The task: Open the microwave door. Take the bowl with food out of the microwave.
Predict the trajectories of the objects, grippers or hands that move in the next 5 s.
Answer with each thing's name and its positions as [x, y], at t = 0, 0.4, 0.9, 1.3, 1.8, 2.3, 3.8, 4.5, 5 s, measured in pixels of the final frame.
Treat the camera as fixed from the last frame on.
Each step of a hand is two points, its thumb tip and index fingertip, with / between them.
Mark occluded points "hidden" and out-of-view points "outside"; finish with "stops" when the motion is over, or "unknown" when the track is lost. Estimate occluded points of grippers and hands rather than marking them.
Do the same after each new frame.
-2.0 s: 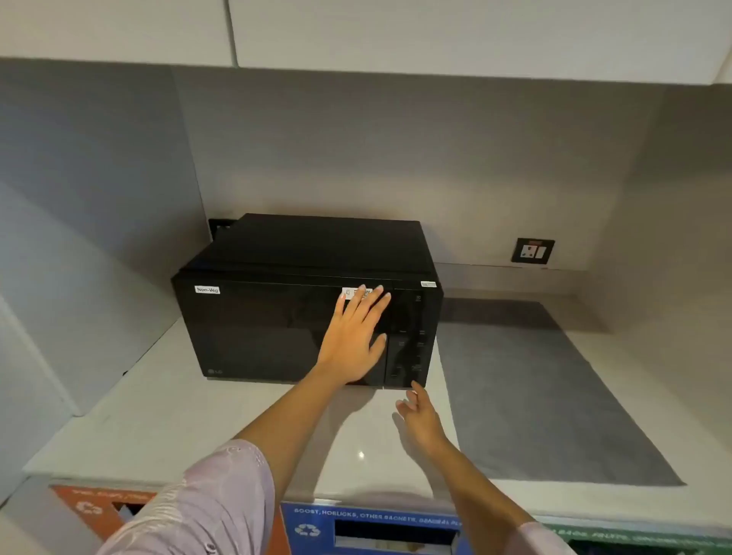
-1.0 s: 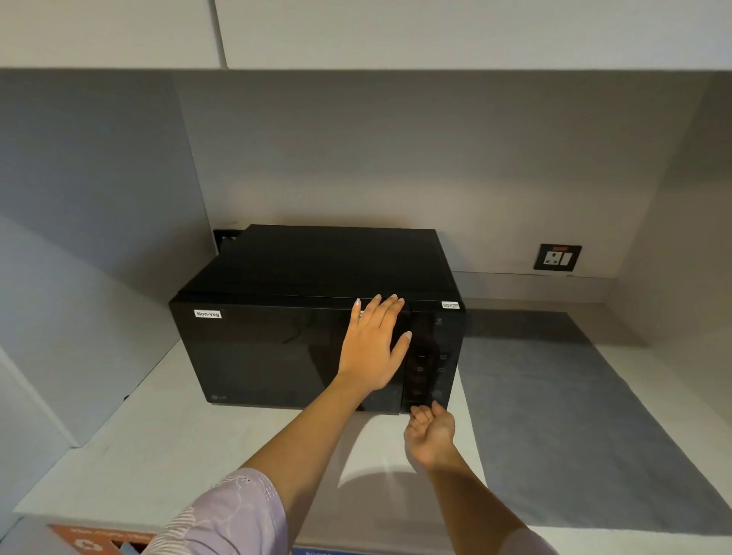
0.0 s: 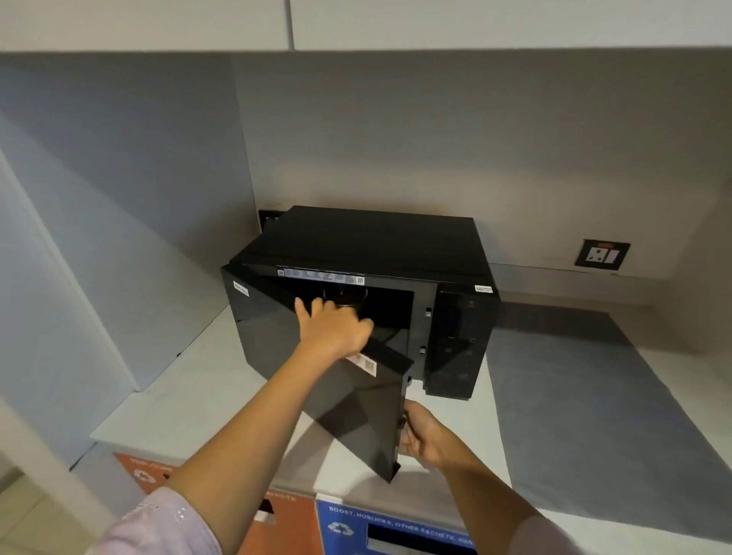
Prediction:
black microwave door: [315, 368] [277, 396] [182, 430] [137, 427] [135, 429] [189, 364] stops
glass bowl with orange food: hidden [340, 300] [340, 300] [340, 300] [340, 300] [340, 300] [339, 301] [336, 320] [364, 371]
left hand: [365, 317]/[355, 321] [288, 348]/[281, 303] [257, 366]/[219, 303] [241, 344]/[187, 298] [239, 338]/[188, 294] [306, 341]/[281, 323] [328, 301]/[331, 296] [328, 327]/[329, 315] [350, 385]/[354, 370]
right hand: [393, 406]/[381, 417] [289, 405]/[280, 410] [210, 434]/[212, 425] [158, 444]/[166, 418] [183, 429]/[176, 413] [304, 375]/[311, 353] [355, 304]/[351, 297] [359, 333]/[356, 319] [385, 388]/[378, 374]

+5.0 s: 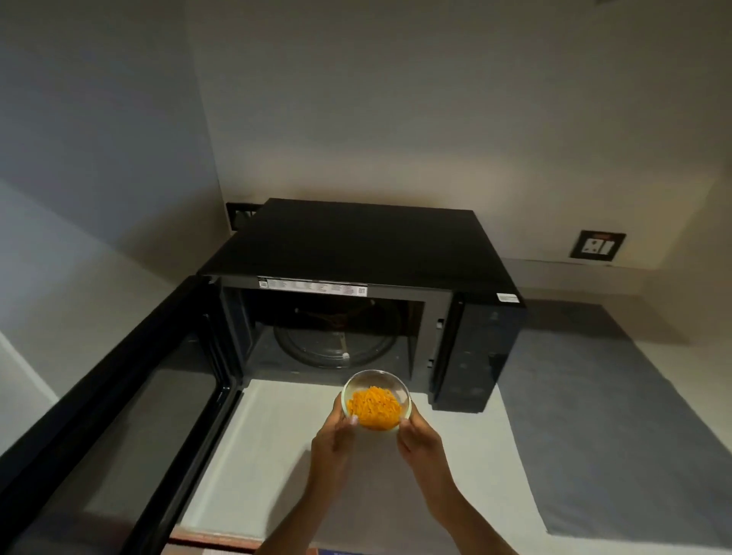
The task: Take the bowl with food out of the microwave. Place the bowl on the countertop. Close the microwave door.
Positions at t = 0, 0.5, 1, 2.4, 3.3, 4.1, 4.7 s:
black microwave door: [132, 423] [132, 423] [132, 423] [132, 423] [132, 423] [117, 464] [211, 456]
glass bowl with orange food: [376, 403] [517, 455] [601, 431] [613, 384] [604, 387] stops
left hand: [357, 416]/[359, 396] [493, 462]/[493, 435] [574, 427]/[573, 409] [597, 378]/[578, 356] [482, 242]/[469, 210] [200, 340]/[216, 323] [249, 324]/[252, 305]
right hand: [398, 417]/[389, 400] [540, 484]/[534, 459] [625, 457]/[615, 434] [642, 393]/[656, 386] [496, 261]/[498, 226] [236, 359]/[235, 310] [223, 358]/[236, 307]

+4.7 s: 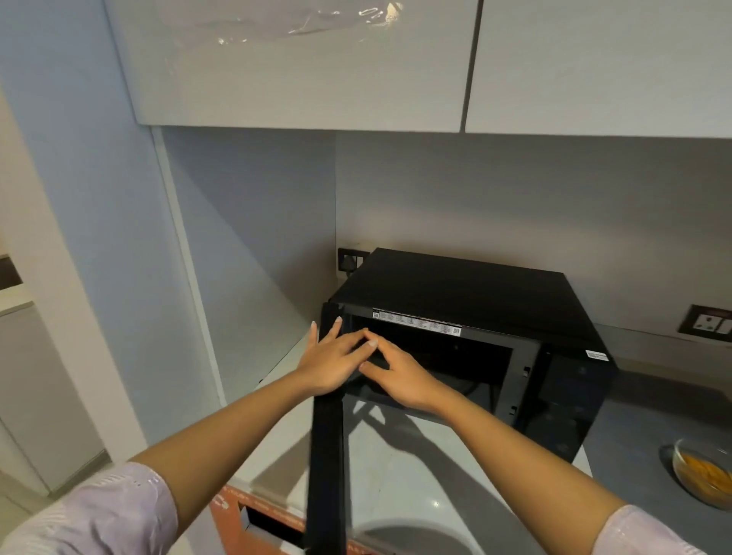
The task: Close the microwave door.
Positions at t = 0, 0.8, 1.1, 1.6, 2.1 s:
black microwave door: [327, 441] [419, 380] [423, 366] stops
left hand: [373, 340]/[370, 328] [474, 325]/[459, 303] [477, 320]/[464, 301] [470, 314]/[462, 307] [464, 312]/[463, 306]
right hand: [355, 361]/[362, 327] [469, 341]/[480, 318] [480, 329]/[490, 315] [487, 325]/[492, 326] [486, 321]/[488, 319]

